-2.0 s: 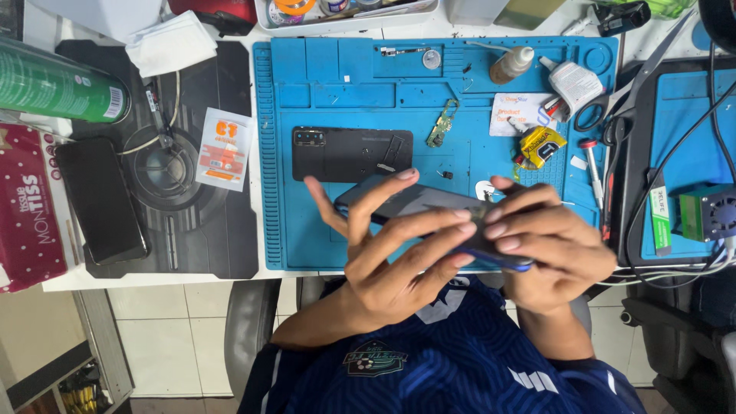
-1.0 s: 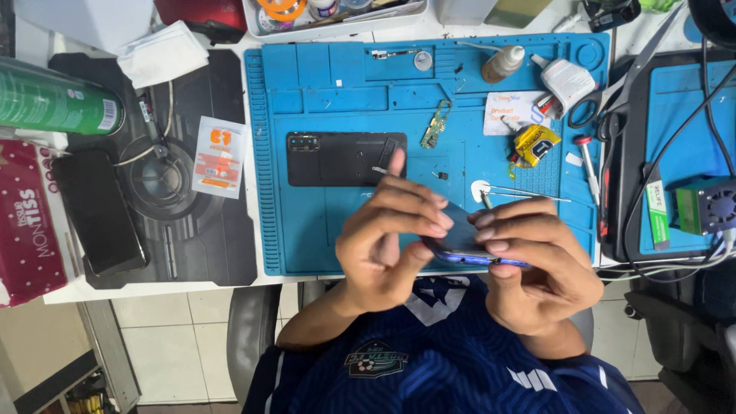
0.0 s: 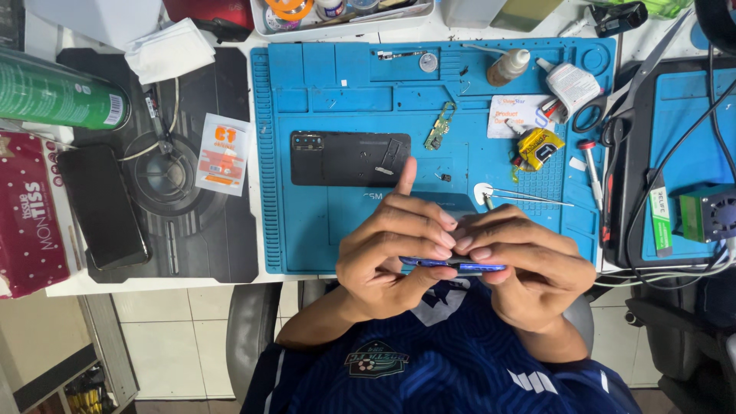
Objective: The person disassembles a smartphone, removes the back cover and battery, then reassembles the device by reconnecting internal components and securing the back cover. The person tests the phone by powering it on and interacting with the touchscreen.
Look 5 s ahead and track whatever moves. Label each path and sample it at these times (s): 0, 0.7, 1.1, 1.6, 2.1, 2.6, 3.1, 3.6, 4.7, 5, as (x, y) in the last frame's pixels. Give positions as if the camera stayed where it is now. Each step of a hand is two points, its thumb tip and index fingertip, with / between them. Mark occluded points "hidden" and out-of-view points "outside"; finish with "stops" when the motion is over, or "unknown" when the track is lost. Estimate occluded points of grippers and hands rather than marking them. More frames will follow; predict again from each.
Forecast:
smartphone body with screen: (451, 233) (454, 198) (450, 196) (442, 188) (438, 186) (459, 198) (463, 200) (457, 209) (457, 217) (458, 227)
blue phone back frame with silver plate: (452, 247) (454, 202) (450, 200) (443, 192) (438, 191) (459, 203) (464, 207) (457, 218) (457, 227) (458, 228)
left hand: (457, 275)/(438, 253) (457, 275)/(438, 243) (447, 258)/(437, 244) (439, 249)/(432, 250) (442, 241)/(432, 244) (411, 225)/(412, 216) (458, 260)/(447, 238) (433, 234)/(411, 236) (447, 246)/(437, 232) (449, 229)/(439, 221)
right hand: (488, 267)/(478, 250) (473, 281)/(478, 258) (459, 271)/(471, 256) (441, 265)/(458, 250) (442, 253)/(456, 244) (465, 223)/(476, 208) (466, 232)/(470, 218) (471, 240)/(486, 213) (489, 235)/(497, 225) (468, 233)/(476, 216)

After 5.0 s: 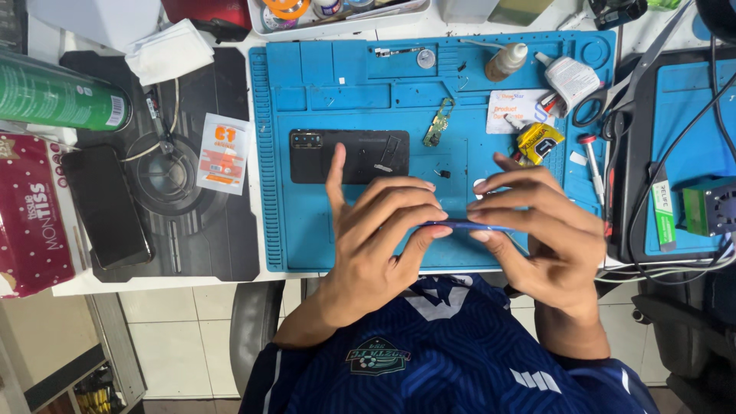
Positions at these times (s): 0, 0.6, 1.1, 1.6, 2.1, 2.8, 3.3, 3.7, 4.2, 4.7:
smartphone body with screen: (458, 224) (470, 208) (480, 197) (483, 198) (445, 183) (432, 181) (428, 185) (424, 184) stops
blue phone back frame with silver plate: (458, 225) (472, 206) (483, 197) (483, 198) (459, 185) (447, 182) (440, 186) (436, 185) (437, 182) (432, 179)
left hand: (449, 227)/(439, 219) (437, 204)/(433, 193) (444, 206)/(443, 189) (470, 223)/(470, 157) (456, 213)/(436, 167) (457, 213)/(418, 162) (458, 211)/(408, 163) (453, 205)/(406, 166) (453, 204)/(405, 165) (451, 202)/(400, 166)
right hand: (468, 230)/(476, 213) (474, 206)/(486, 187) (481, 187)/(503, 162) (495, 161)/(503, 112) (477, 194)/(474, 178) (475, 223)/(480, 201) (469, 227)/(471, 202) (468, 224)/(470, 200) (469, 221)/(499, 144) (472, 218)/(491, 143)

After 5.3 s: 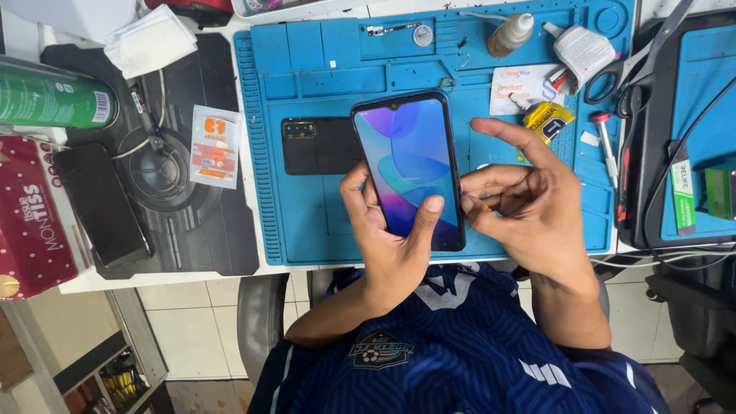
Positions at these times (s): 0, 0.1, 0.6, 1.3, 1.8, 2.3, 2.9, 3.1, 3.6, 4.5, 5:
smartphone body with screen: (409, 170) (409, 170) (398, 175) (399, 171) (391, 149) (384, 146) (384, 148) (381, 152) (379, 145) (398, 196) (420, 203)
blue phone back frame with silver plate: (419, 170) (419, 170) (409, 174) (414, 169) (398, 144) (388, 141) (388, 143) (386, 146) (383, 140) (400, 196) (428, 198)
left hand: (438, 200)/(384, 164) (437, 199)/(384, 162) (421, 194)/(375, 162) (415, 186)/(382, 157) (420, 177)/(386, 142) (393, 156)/(397, 154) (405, 162)/(398, 149) (403, 163)/(394, 149) (389, 153)/(392, 141) (436, 274)/(392, 128) (460, 266)/(402, 146)
right hand: (465, 207)/(481, 124) (466, 209)/(484, 123) (466, 242)/(455, 196) (458, 243)/(445, 189) (433, 236)/(449, 191) (433, 222)/(443, 199) (441, 221)/(449, 201) (437, 219)/(451, 200) (428, 220)/(441, 193) (466, 242)/(471, 205) (456, 246)/(476, 219)

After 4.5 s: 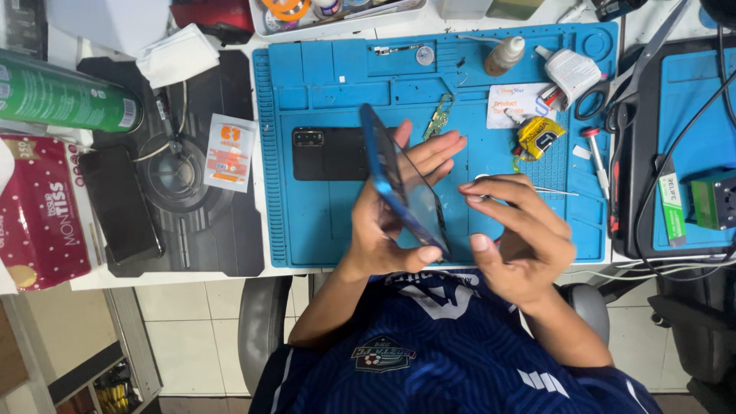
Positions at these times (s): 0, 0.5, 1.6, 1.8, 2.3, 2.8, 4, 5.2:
smartphone body with screen: (405, 184) (425, 191) (438, 208) (435, 209) (436, 212) (432, 218) (416, 192) (420, 235)
blue phone back frame with silver plate: (406, 184) (432, 186) (445, 203) (444, 204) (444, 206) (444, 213) (443, 180) (428, 229)
left hand: (438, 255)/(400, 125) (460, 253)/(409, 141) (449, 239)/(395, 158) (441, 235)/(393, 160) (437, 239)/(397, 164) (420, 251)/(401, 174) (422, 254)/(402, 147) (386, 299)/(458, 192)
right hand: (466, 229)/(471, 193) (458, 229)/(475, 202) (493, 223)/(516, 198) (494, 222)/(507, 195) (499, 221)/(514, 201) (502, 217)/(507, 208) (476, 191)/(482, 160) (434, 245)/(430, 218)

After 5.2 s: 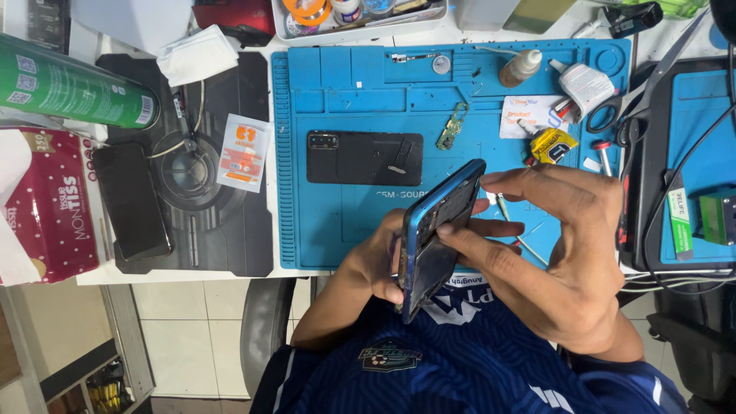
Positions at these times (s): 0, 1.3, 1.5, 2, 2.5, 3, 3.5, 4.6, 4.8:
smartphone body with screen: (435, 239) (422, 206) (412, 208) (414, 187) (371, 181) (433, 228) (425, 233) (402, 226) (405, 227)
blue phone back frame with silver plate: (443, 233) (462, 211) (487, 206) (579, 185) (567, 232) (547, 253) (544, 247) (489, 223) (473, 233)
left hand: (397, 301)/(471, 199) (411, 277)/(450, 176) (400, 270)/(436, 165) (416, 258)/(438, 138) (421, 230)/(365, 147) (481, 267)/(463, 193) (444, 271)/(432, 191) (390, 261)/(359, 194) (383, 263)/(351, 190)
right hand: (449, 250)/(450, 222) (461, 267)/(470, 145) (499, 257)/(504, 128) (655, 225)/(554, 123) (675, 253)/(532, 151) (663, 258)/(495, 152) (656, 242)/(499, 158) (557, 180)/(451, 174) (537, 187)/(449, 191)

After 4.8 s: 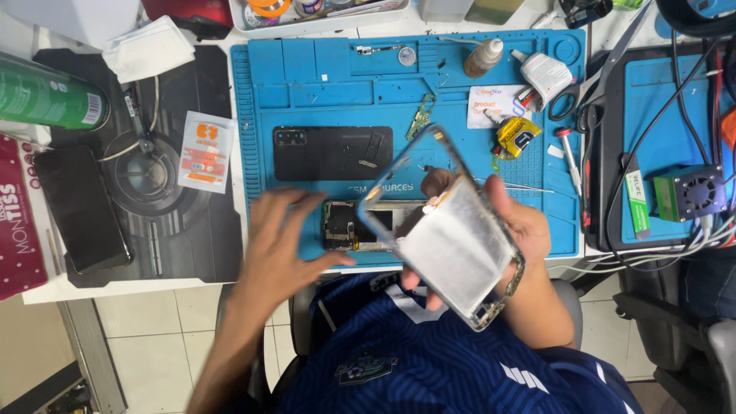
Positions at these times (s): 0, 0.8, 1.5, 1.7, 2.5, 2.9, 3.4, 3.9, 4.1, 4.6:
blue phone back frame with silver plate: (443, 227) (464, 265) (509, 280) (507, 281) (504, 281) (507, 281) (484, 277) (457, 262) (454, 269) (452, 274)
left hand: (357, 263)/(320, 191) (421, 221)/(440, 203) (518, 230)/(479, 218) (511, 225)/(466, 217) (511, 219)/(493, 188) (493, 230)/(474, 194) (442, 214)/(446, 189) (446, 220)/(466, 200) (446, 238)/(482, 203) (456, 230)/(471, 205)
right hand: (501, 177)/(417, 186) (505, 245)/(492, 209) (523, 227)/(496, 218) (517, 226)/(495, 214) (513, 215)/(490, 206) (515, 219)/(481, 217) (503, 229)/(478, 215) (503, 227)/(514, 205) (497, 235)/(509, 212) (477, 238)/(487, 210)

